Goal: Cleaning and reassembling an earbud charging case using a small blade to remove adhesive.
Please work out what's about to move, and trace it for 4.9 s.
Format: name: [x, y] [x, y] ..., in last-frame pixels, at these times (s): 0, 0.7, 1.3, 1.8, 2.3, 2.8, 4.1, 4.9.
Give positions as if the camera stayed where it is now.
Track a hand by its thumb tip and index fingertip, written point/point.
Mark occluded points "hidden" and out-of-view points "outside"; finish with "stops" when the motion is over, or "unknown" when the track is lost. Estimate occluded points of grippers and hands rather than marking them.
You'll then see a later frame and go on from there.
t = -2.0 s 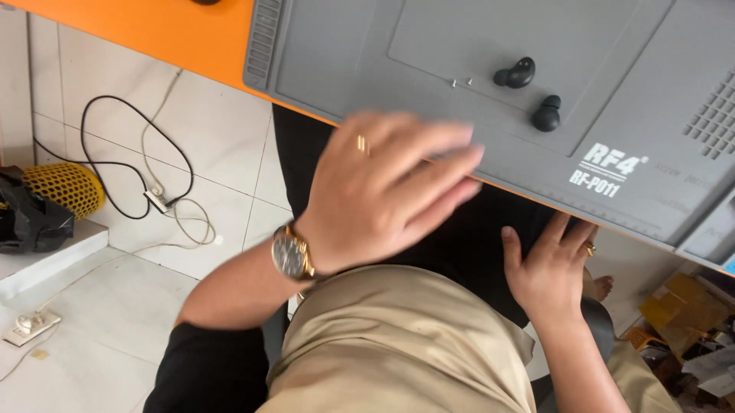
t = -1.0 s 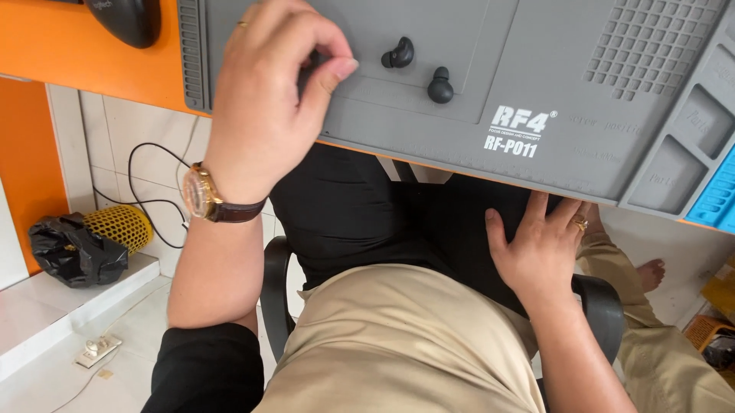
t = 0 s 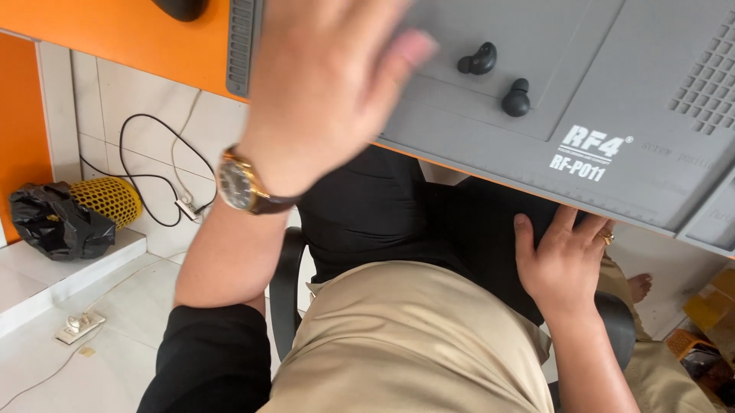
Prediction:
black earbud: [479, 60] [498, 215] [469, 213] [457, 222] [463, 233] [464, 231] [468, 221] [521, 224]
left hand: [425, 32]/outside [489, 241]/[507, 231] [478, 255]/[499, 254] [480, 266]/[490, 267] [488, 273]/[497, 275] [488, 284]/[498, 281] [496, 283]/[476, 253] [495, 267]/[505, 244]
right hand: [522, 217]/[581, 183] [503, 264]/[531, 232] [508, 283]/[531, 300] [490, 293]/[513, 296] [492, 304]/[520, 304] [502, 311]/[527, 313] [510, 296]/[530, 272] [485, 264]/[490, 252]

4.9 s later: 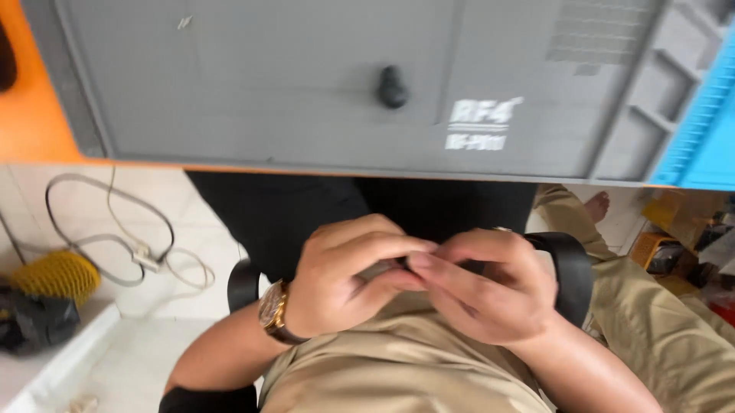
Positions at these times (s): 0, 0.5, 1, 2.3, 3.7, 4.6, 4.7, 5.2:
black earbud: [404, 263] [413, 230] [448, 254] [472, 302] [473, 288] [468, 287] stops
flat metal pry blade with black sticker: hidden hidden hidden [540, 326] [571, 298] [542, 326] [547, 323] [540, 317]
left hand: [425, 277]/[431, 248] [417, 236]/[424, 219] [449, 255]/[461, 228] [471, 319]/[475, 287] [485, 303]/[488, 270] [480, 301]/[478, 254] stops

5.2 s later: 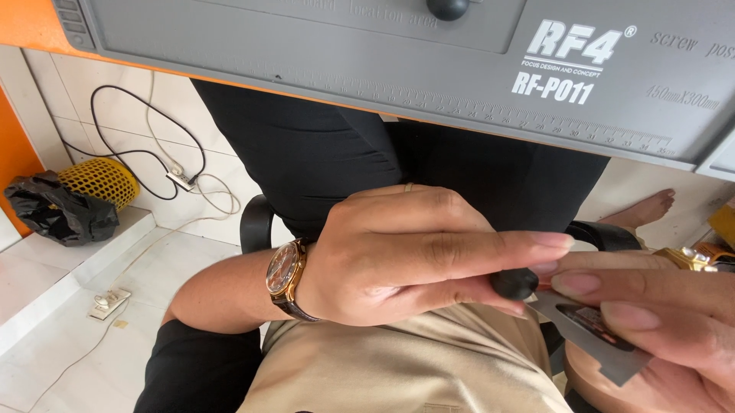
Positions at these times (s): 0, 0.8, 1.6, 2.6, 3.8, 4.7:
black earbud: [514, 282] [508, 272] [510, 266] [487, 240] [319, 182] [356, 226]
flat metal pry blade with black sticker: [591, 333] [585, 315] [566, 310] outside hidden hidden
left hand: [523, 304]/[545, 249] [519, 271]/[531, 238] [524, 274]/[536, 231] [508, 265]/[508, 231] [274, 185]/[331, 165] [311, 229]/[354, 205]
right hand: [571, 356]/[614, 312] [556, 302]/[595, 283] [552, 347]/[566, 274] outside [693, 108]/[724, 44] [391, 219]/[403, 235]

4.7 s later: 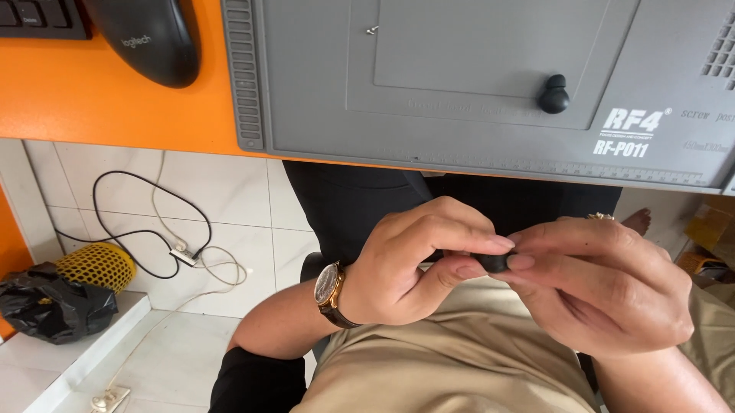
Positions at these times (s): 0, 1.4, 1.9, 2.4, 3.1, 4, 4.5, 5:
black earbud: [494, 260] hidden hidden [476, 206] [640, 273] [621, 268] [558, 251] [575, 224]
left hand: [473, 266]/[499, 244] [346, 160]/[355, 162] unknown
right hand: [510, 253]/[528, 263] [666, 303]/[654, 284] [685, 296]/[664, 276] [681, 305]/[671, 285] [684, 286]/[658, 272] [664, 273]/[649, 273] outside outside/[690, 230]

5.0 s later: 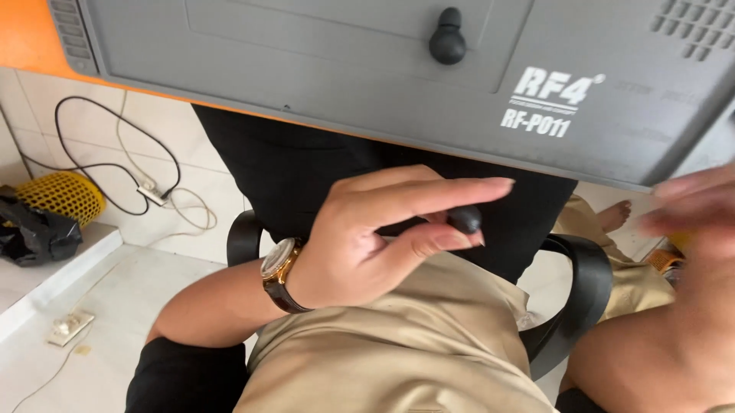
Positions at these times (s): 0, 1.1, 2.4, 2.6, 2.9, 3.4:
black earbud: [464, 219] [484, 278] [488, 205] [466, 184] [453, 165] [457, 164]
flat metal pry blade with black sticker: hidden [545, 322] [522, 244] [546, 222] [512, 191] [492, 181]
left hand: [461, 230]/[494, 188] [476, 285]/[511, 250] [481, 213]/[498, 168] [467, 187]/[469, 150] [455, 170]/[452, 133] [459, 174]/[458, 132]
right hand: [686, 243]/[616, 240] [515, 278]/[535, 274] [514, 215]/[526, 215] [540, 206]/[550, 194] [510, 184]/[529, 177] [502, 170]/[510, 161]

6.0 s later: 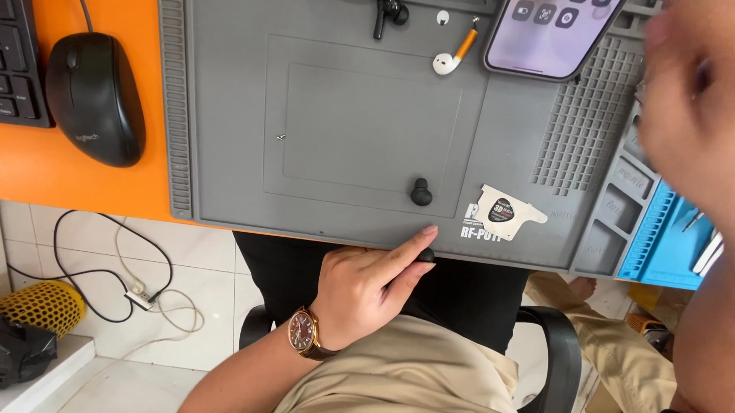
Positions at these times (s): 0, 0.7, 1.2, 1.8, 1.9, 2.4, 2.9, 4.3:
black earbud: [426, 255] [428, 258] [427, 259] [429, 255] [428, 256] [427, 257] [431, 256] [474, 345]
flat metal pry blade with black sticker: [506, 212] [500, 210] [516, 250] [468, 269] [467, 271] [464, 274] [467, 279] [514, 293]
left hand: [425, 260]/[430, 233] [430, 263]/[429, 234] [407, 255]/[437, 252] [427, 265]/[437, 251] [425, 265]/[438, 251] [427, 266]/[435, 252] [428, 263]/[432, 250] [455, 326]/[476, 327]
right hand: [656, 34]/[644, 48] [487, 230]/[517, 189] [509, 251]/[526, 229] [477, 261]/[480, 266] [478, 266]/[480, 267] [479, 279]/[481, 269] [497, 273]/[479, 266] [495, 330]/[489, 314]

